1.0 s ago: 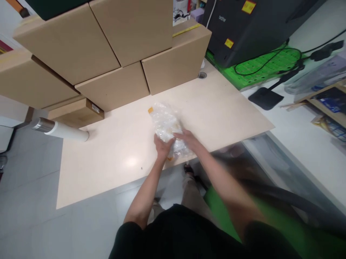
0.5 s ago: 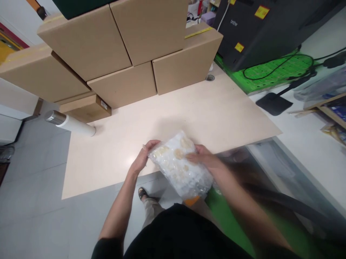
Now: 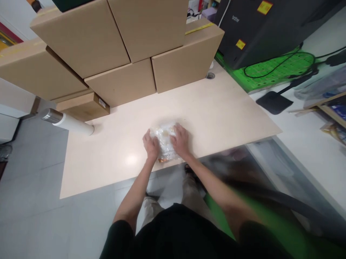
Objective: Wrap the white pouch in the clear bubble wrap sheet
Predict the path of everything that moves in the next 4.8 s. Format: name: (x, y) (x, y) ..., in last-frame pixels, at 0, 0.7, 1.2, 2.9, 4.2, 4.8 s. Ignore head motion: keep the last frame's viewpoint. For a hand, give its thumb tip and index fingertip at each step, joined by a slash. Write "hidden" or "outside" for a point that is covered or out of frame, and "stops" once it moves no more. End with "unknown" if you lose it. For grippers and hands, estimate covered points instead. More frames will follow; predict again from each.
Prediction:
white pouch with yellow dots: (166, 140) (165, 140) (166, 139) (148, 142) stops
clear bubble wrap sheet: (167, 142) (165, 142) (165, 141) (148, 134) (153, 137) (153, 137)
left hand: (156, 136)/(150, 130) (162, 158)/(154, 134) (163, 155)/(153, 136) (153, 157)/(155, 158) (123, 162)/(112, 161) (147, 150)/(137, 145)
right hand: (171, 136)/(171, 128) (171, 155)/(171, 132) (170, 151)/(174, 131) (147, 166)/(143, 150) (198, 144)/(203, 141) (160, 145)/(162, 142)

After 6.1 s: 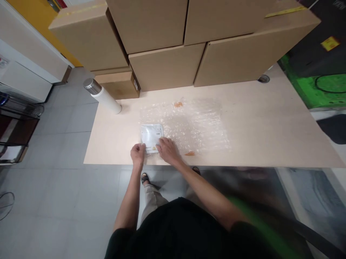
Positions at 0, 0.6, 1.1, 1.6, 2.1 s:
white pouch with yellow dots: (152, 138) (175, 135) (176, 132) (205, 128) (205, 128)
clear bubble wrap sheet: (184, 129) (193, 128) (197, 128) (205, 126) (206, 127)
left hand: (144, 144)/(143, 146) (186, 146)/(182, 140) (171, 139)/(166, 135) (214, 145)/(215, 137) (211, 148)/(213, 140)
right hand: (158, 146)/(157, 142) (191, 140)/(188, 139) (179, 138)/(177, 137) (220, 140)/(214, 139) (214, 112)/(217, 117)

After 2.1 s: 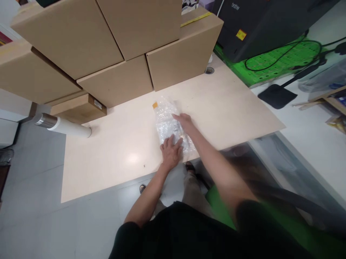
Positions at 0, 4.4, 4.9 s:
white pouch with yellow dots: (170, 131) (168, 140) (167, 140)
clear bubble wrap sheet: (172, 129) (174, 143) (176, 145)
left hand: (181, 148)/(182, 139) (162, 146)/(157, 138) (162, 143)/(156, 136)

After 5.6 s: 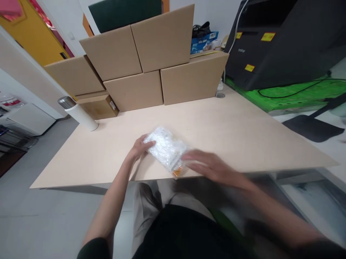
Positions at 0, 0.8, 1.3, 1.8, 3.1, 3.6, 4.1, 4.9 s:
white pouch with yellow dots: (164, 147) (164, 137) (165, 136) (163, 135) (172, 135) (149, 139) (156, 140) (156, 140)
clear bubble wrap sheet: (168, 151) (164, 140) (165, 139) (165, 139) (172, 131) (161, 131) (160, 134) (176, 136)
left hand: (156, 141)/(154, 137) (159, 133)/(155, 125) (161, 133)/(158, 124) (156, 145)/(143, 134) (168, 145)/(171, 138) (150, 149)/(130, 139) unknown
right hand: (188, 163)/(178, 161) (163, 145)/(166, 132) (165, 140)/(166, 129) (176, 143)/(177, 130) (176, 135)/(175, 130) (188, 137)/(187, 131) (199, 134)/(198, 128) (220, 133)/(217, 129)

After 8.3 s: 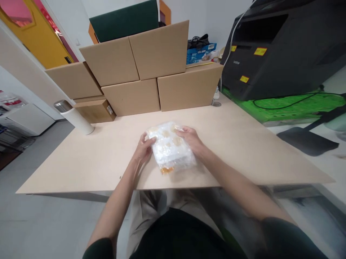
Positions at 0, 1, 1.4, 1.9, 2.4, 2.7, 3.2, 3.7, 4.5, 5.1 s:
white pouch with yellow dots: (169, 143) (168, 147) (167, 146) (167, 146) (165, 139) (163, 138) (149, 135) (145, 145) (154, 154) (154, 154)
clear bubble wrap sheet: (171, 148) (168, 148) (168, 147) (168, 146) (168, 139) (167, 139) (158, 130) (158, 135) (176, 142) (177, 148)
left hand: (156, 138)/(151, 132) (158, 157)/(152, 133) (159, 156)/(152, 133) (157, 157)/(151, 132) (165, 154)/(165, 144) (154, 142)/(158, 141) (136, 140)/(138, 139) (142, 153)/(130, 148) (133, 153)/(131, 155) (158, 166)/(164, 158)
right hand: (172, 131)/(175, 131) (176, 158)/(169, 133) unknown

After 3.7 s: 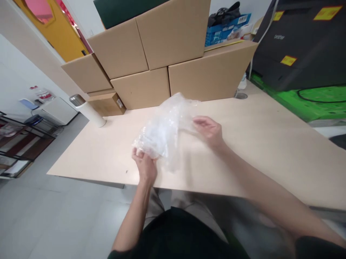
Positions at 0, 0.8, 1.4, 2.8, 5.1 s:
white pouch with yellow dots: (154, 139) (163, 148) stops
clear bubble wrap sheet: (165, 131) (185, 139) (186, 146) (171, 142) (194, 143)
left hand: (148, 149)/(136, 143) (137, 151)/(136, 152) (162, 166)/(169, 159) (116, 158)/(108, 152) unknown
right hand: (193, 125)/(193, 120) (229, 104)/(227, 103) (197, 123)/(201, 116) (197, 135)/(195, 128) (226, 127)/(222, 122)

